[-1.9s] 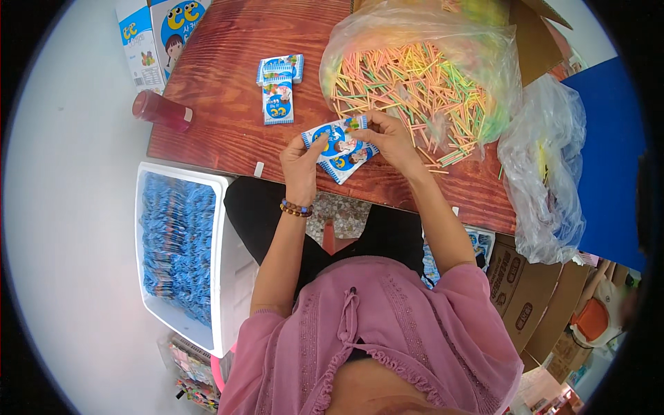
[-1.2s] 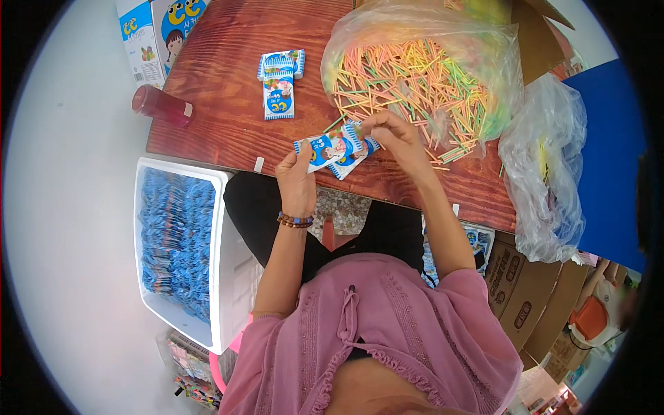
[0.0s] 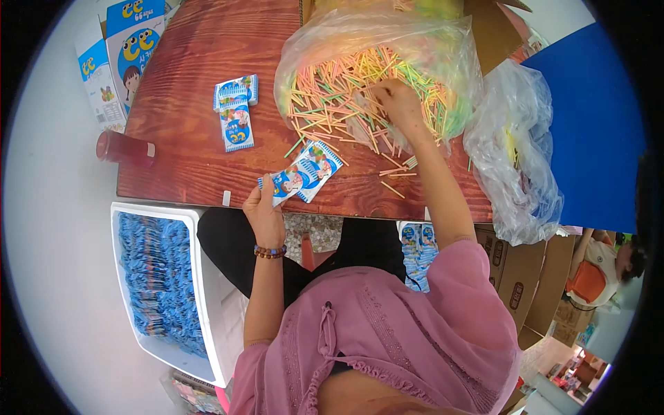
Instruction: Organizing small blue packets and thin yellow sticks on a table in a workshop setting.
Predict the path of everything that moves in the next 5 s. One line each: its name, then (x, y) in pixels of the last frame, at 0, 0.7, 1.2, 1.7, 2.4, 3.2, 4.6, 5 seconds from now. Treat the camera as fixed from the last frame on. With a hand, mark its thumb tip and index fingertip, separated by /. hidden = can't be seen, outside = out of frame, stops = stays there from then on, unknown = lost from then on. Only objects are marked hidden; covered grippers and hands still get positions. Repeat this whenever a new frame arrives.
small blue and white packet: (281, 186) (283, 184) (280, 186) (279, 186) (280, 184) (303, 153) (292, 146) (285, 130)
bunch of thin colored sticks: hidden hidden hidden (419, 75) (381, 100) (357, 116) (303, 126) hidden
left hand: (265, 179)/(276, 179) (267, 180)/(277, 177) (263, 183)/(274, 180) (264, 182)/(273, 179) (264, 182)/(272, 179) (280, 153)/(294, 153) (274, 149)/(287, 140) (270, 141)/(281, 127)
right hand: (371, 93)/(372, 92) (373, 101)/(384, 87) (413, 79)/(417, 70) (421, 81)/(419, 71) (372, 96)/(371, 96) (370, 103)/(349, 96) (319, 120)/(303, 111) (317, 110)/(302, 92)

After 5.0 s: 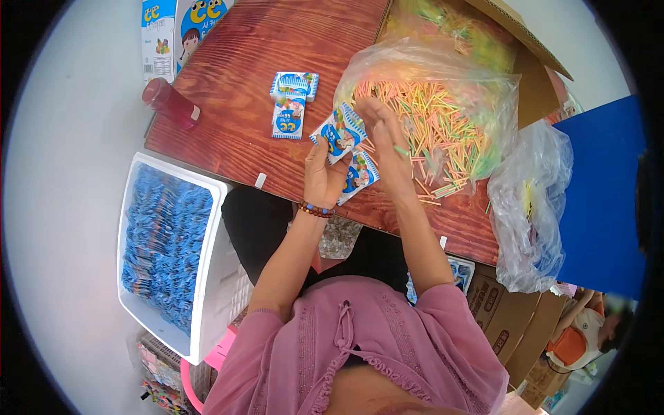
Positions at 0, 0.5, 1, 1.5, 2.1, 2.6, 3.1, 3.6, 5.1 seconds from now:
small blue and white packet: (340, 132) (327, 137) (291, 121) stops
small blue and white packet: (359, 174) (359, 174) (359, 174) (359, 174) (350, 168) (343, 163) (339, 170) (334, 173) (324, 184)
left hand: (321, 138)/(334, 128) (320, 137)/(321, 127) (279, 128)/(265, 119) (326, 158)/(316, 153) (330, 165)/(325, 164) (334, 158)/(333, 154) (328, 166)/(331, 164) (316, 162)/(327, 164) (311, 177)/(317, 176)
right hand: (379, 122)/(367, 102) (336, 124)/(335, 131) (298, 102)/(304, 111) (346, 148)/(347, 143) (385, 145)/(390, 130) (365, 152)/(363, 150) (358, 162)/(358, 166) (373, 169)/(368, 168) (442, 101)/(439, 87)

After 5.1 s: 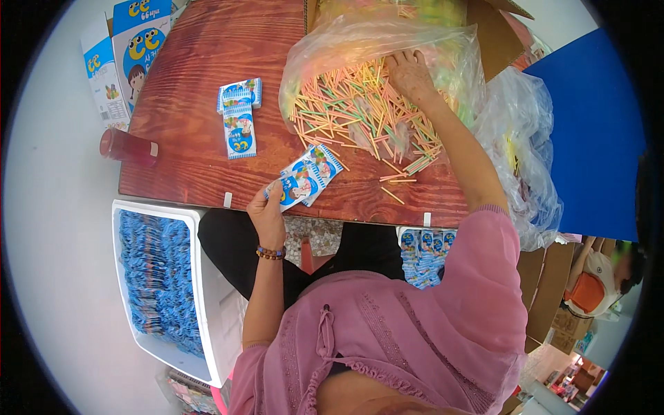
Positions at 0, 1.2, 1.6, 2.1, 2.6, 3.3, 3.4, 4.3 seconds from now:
small blue and white packet: (292, 188) (290, 187) (287, 183) (297, 170) (291, 170) (265, 171) (271, 170) (275, 179)
bunch of thin colored sticks: hidden (383, 102) (382, 106) (350, 126) (327, 146) (276, 159) (282, 160) hidden
thin yellow stick: (392, 195) (392, 195) (392, 195) (392, 195) (392, 195) (392, 195) (387, 188) (285, 163)
left hand: (275, 185)/(281, 181) (277, 183)/(282, 179) (270, 181)/(278, 179) (276, 167)/(290, 166) (268, 170)/(282, 165) (244, 180)/(260, 166) (248, 180)/(264, 167) (257, 182)/(269, 172)
right hand: (397, 72)/(390, 58) (376, 105)/(373, 99) (379, 107)/(377, 102) (357, 116)/(343, 103) (331, 140)/(318, 130) (377, 175)/(379, 169) (393, 186)/(396, 181) (301, 155)/(298, 149)

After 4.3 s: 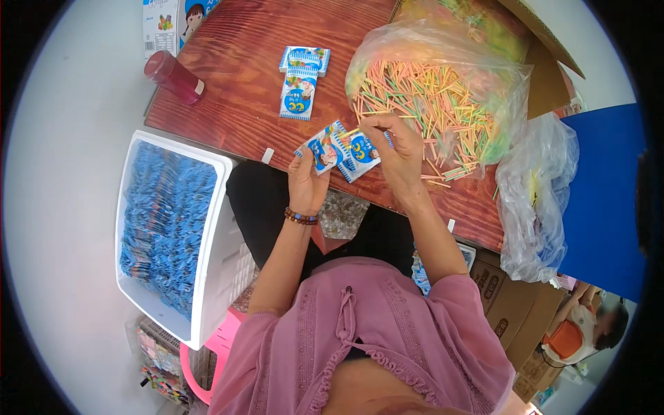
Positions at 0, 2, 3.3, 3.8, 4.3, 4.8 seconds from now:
small blue and white packet: (324, 148) (298, 102) stops
small blue and white packet: (360, 151) (359, 137) (344, 156) (342, 156) (323, 160) (323, 160)
left hand: (305, 146)/(319, 140) (344, 145)/(334, 142) (328, 148)/(336, 149) (320, 150)/(330, 154) (310, 150)/(319, 151) (310, 150)/(319, 150)
right hand: (367, 130)/(365, 124) (379, 127)/(380, 123) (379, 149)/(376, 151) (391, 157)/(384, 150) (429, 109)/(441, 103) (436, 107)/(442, 104)

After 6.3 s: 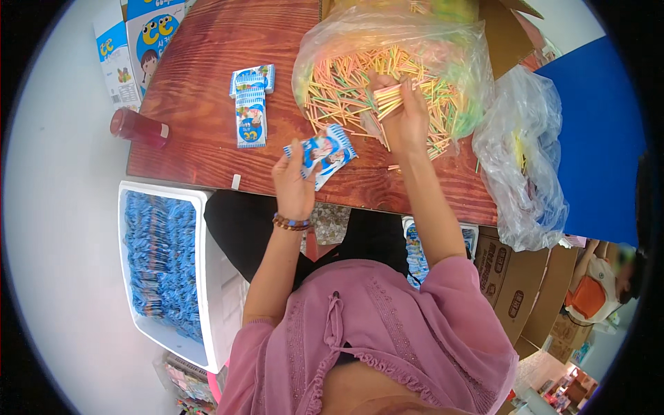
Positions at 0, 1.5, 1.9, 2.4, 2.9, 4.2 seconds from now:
bunch of thin colored sticks: (390, 100) (402, 98) (399, 97) (360, 113) (351, 124) (342, 132)
right hand: (408, 80)/(388, 77) (408, 86)/(399, 85) (414, 79)/(400, 74) (373, 101)/(363, 94) (364, 110)/(356, 107) (352, 120)/(345, 117)

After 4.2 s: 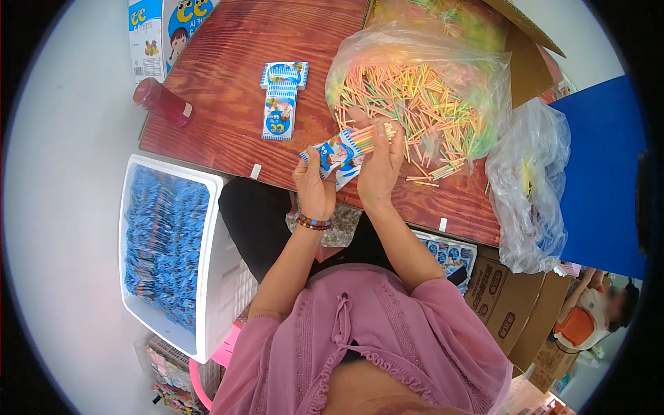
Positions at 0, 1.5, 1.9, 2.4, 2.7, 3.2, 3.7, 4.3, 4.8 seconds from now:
small blue and white packet: (332, 153) (324, 136) (316, 129) (303, 135) (299, 136) (276, 125) stops
small blue and white packet: (354, 159) (354, 159) (354, 159) (354, 159) (354, 159) (354, 159) (348, 154) (334, 145) (333, 156)
bunch of thin colored sticks: (371, 137) (337, 115) hidden hidden hidden hidden hidden hidden hidden
left hand: (309, 149)/(323, 148) (303, 140)/(318, 130) (295, 138)/(310, 124) (302, 142)/(305, 133) (296, 145)/(299, 136) (283, 152)/(267, 140) (334, 153)/(320, 155) (324, 149)/(320, 145) (325, 153)/(327, 150)
right hand: (383, 128)/(376, 124) (372, 88)/(345, 67) (316, 134)/(317, 127) (308, 125)/(306, 129) (305, 129)/(305, 132) (312, 114)/(318, 109) (385, 141)/(388, 137) (353, 142)/(352, 139) (352, 148)/(354, 154)

